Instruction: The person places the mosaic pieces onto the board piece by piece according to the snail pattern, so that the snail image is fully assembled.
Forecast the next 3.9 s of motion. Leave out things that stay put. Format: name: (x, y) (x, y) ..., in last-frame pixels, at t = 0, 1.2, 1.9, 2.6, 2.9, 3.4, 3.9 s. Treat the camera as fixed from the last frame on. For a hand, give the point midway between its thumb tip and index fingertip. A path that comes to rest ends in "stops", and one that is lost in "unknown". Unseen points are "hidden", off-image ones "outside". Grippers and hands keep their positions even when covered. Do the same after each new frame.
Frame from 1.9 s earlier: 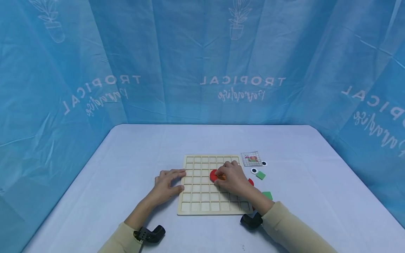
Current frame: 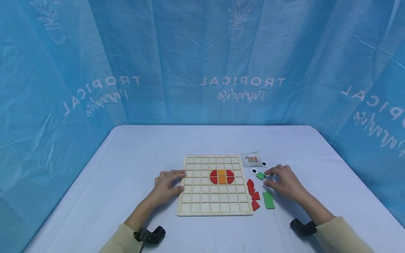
green square tile: (261, 176) (249, 175) (223, 187) stops
right hand: (259, 178) (246, 176) (220, 187) (222, 185) (238, 178) (253, 191) (249, 205)

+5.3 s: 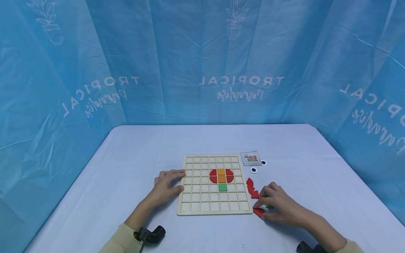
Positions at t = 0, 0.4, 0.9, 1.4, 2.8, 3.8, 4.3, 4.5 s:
red quarter-circle tile: (258, 212) (252, 204) (234, 185) (231, 187) stops
green square tile: hidden hidden hidden hidden (266, 195) (267, 189) (257, 186) (242, 186)
right hand: (251, 212) (245, 203) (228, 186) (225, 187) (262, 196) (261, 189) (252, 187) (238, 186)

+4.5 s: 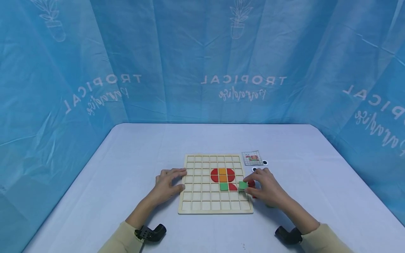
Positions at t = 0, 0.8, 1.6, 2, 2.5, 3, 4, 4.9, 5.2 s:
green square tile: (243, 186) (215, 186) stops
red quarter-circle tile: (256, 195) (256, 195) (256, 195) (256, 195) (256, 195) (257, 194) (228, 186) (206, 185) (206, 186)
right hand: (239, 186) (211, 186) (230, 177) (249, 187) (253, 195) (253, 195) (225, 187) (203, 186) (204, 186)

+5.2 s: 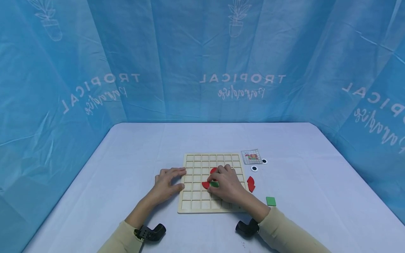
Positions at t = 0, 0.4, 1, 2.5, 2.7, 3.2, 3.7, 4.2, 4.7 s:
green square tile: (271, 201) (271, 201) hidden (238, 185) (222, 180) (206, 176) stops
right hand: (204, 185) (208, 183) (253, 193) (231, 186) (217, 181) (201, 176) (200, 177) (200, 177) (220, 174)

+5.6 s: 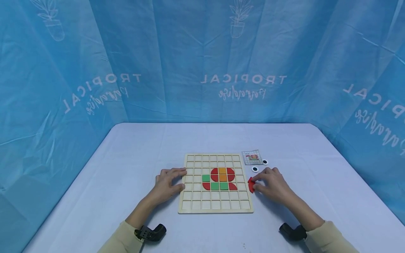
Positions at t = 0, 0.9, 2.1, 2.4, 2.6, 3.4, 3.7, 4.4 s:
red quarter-circle tile: (251, 181) (259, 179) (205, 168) (205, 168) stops
right hand: (248, 183) (253, 180) (199, 167) (199, 168) (199, 169) (215, 165) (237, 175) (244, 186)

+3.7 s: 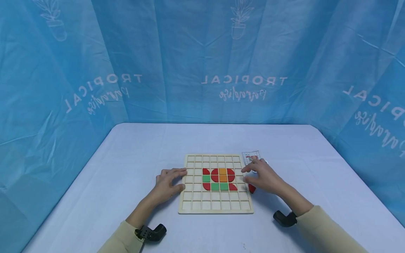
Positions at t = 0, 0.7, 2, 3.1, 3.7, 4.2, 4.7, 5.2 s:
red quarter-circle tile: (252, 188) (252, 187) (218, 172) (199, 171) stops
right hand: (237, 176) (244, 186) (216, 173) (196, 171) (197, 170) (231, 163) (260, 162) (260, 163)

